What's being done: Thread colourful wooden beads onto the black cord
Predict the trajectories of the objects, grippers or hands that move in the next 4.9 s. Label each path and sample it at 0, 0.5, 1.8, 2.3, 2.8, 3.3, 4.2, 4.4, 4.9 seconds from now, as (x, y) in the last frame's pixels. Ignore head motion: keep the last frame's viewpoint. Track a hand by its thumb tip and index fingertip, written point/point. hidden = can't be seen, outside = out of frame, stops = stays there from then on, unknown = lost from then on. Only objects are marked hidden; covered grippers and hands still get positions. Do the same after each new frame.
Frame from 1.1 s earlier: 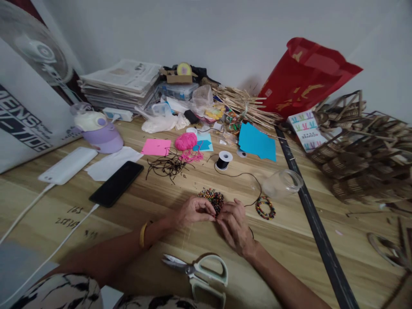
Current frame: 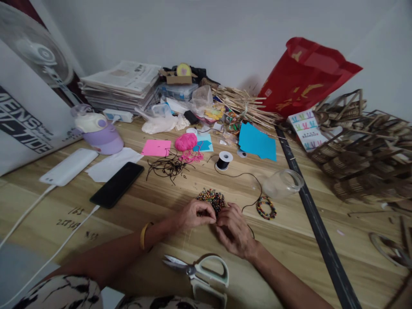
left hand: (217, 222)/(214, 223) (217, 222)/(214, 224) (206, 217)/(206, 219) (218, 224)/(217, 224) (220, 219)/(221, 222) (218, 219)/(215, 215) (215, 221)/(213, 217) stops
right hand: (218, 228)/(216, 228) (218, 226)/(215, 223) (228, 212)/(225, 214) (228, 207)/(228, 206) (231, 206)/(228, 208) (228, 217)/(225, 218) (225, 221)/(221, 221) stops

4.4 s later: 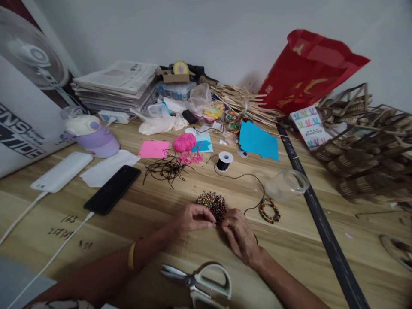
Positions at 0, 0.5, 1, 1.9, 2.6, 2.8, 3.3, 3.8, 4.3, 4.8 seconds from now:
pile of colourful wooden beads: (212, 203) (212, 203) (212, 203) (212, 203) (212, 203) (212, 208) (214, 210) (209, 213) (209, 216) (209, 208)
left hand: (215, 229)/(214, 224) (216, 229)/(214, 225) (216, 232)/(215, 228) (217, 232)/(214, 232) (215, 224)/(212, 224) (207, 208)/(209, 190) (212, 231)/(213, 192) (215, 232)/(219, 194) (216, 232)/(220, 194) (209, 194)/(215, 184)
right hand: (225, 228)/(221, 229) (224, 229)/(220, 230) (222, 232)/(217, 233) (219, 236)/(214, 233) (222, 231)/(217, 231) (232, 216)/(229, 218) (234, 204)/(230, 208) (219, 206)/(214, 194) (216, 207)/(213, 192) (224, 200)/(221, 203)

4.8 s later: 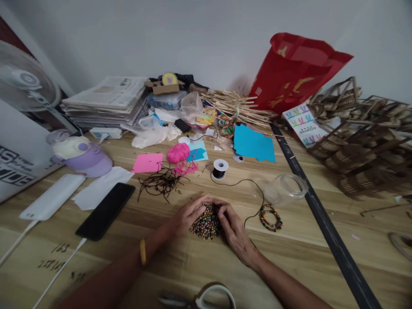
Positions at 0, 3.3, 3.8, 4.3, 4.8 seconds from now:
black cord: (252, 216) (255, 220) (260, 217) stops
right hand: (221, 213)/(218, 217) (224, 211)/(221, 213) (230, 208)/(229, 211) (228, 208)/(228, 211) (228, 208)/(228, 207)

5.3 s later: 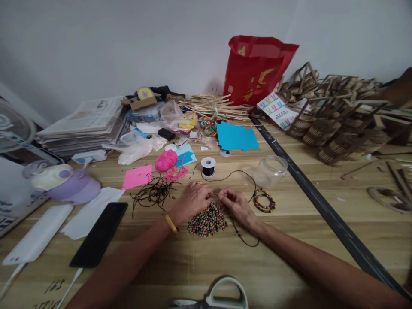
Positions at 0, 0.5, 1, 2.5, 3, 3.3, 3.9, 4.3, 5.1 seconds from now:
black cord: (253, 195) (249, 196) (244, 198) stops
left hand: (212, 199)/(211, 200) (207, 212)/(206, 211) (205, 213)/(204, 212) (205, 216)/(205, 216) (206, 218)/(206, 215) (207, 219)/(206, 217) (208, 222)/(205, 223) (202, 221)/(199, 222) (201, 213)/(201, 215)
right hand: (218, 195)/(220, 200) (218, 203)/(218, 207) (216, 215)/(212, 217) (215, 216)/(211, 220) (214, 217)/(210, 220) (214, 218)/(210, 220) (211, 225)/(207, 223) (217, 265)/(217, 250) (213, 222)/(210, 224)

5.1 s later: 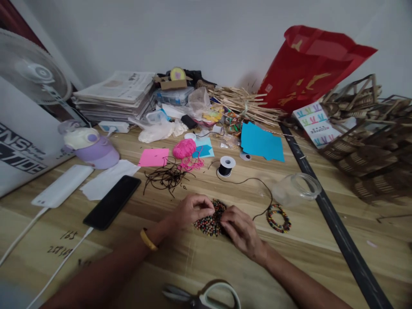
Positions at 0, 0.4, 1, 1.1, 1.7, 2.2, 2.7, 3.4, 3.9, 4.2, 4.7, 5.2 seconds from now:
left hand: (214, 212)/(212, 214) (191, 215)/(193, 217) (189, 221)/(190, 223) (191, 221)/(191, 224) (200, 225)/(197, 229) (197, 227)/(196, 231) (198, 231)/(196, 234) (200, 228)/(199, 232) (202, 228)/(200, 232) (205, 229)/(204, 229) (213, 239)/(211, 234) (213, 240)/(211, 233)
right hand: (223, 224)/(220, 225) (225, 252)/(227, 259) (220, 279)/(223, 275) (217, 252)/(220, 253) (212, 254)/(210, 255) (214, 243)/(210, 246) (213, 243)/(210, 246) (211, 247)/(212, 251) (211, 247)/(212, 251) (216, 243)/(214, 244) (220, 239)/(218, 243) (220, 240)/(218, 245)

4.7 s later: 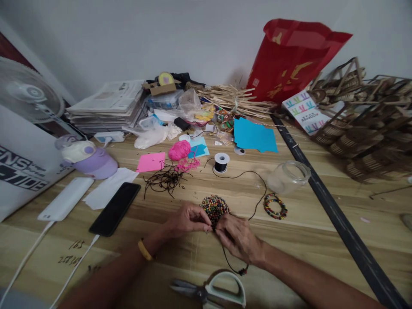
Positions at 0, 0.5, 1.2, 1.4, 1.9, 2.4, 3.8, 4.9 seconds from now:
left hand: (212, 232)/(210, 228) (212, 232)/(210, 227) (212, 234)/(211, 230) (212, 235)/(211, 230) (212, 239)/(210, 234) (212, 243)/(208, 242) (208, 235)/(205, 237) (205, 229)/(204, 233)
right hand: (219, 232)/(217, 235) (219, 232)/(218, 237) (218, 234)/(216, 236) (217, 235)/(216, 238) (217, 238)/(215, 241) (214, 258)/(215, 254) (216, 239)/(212, 240) (216, 233)/(214, 237)

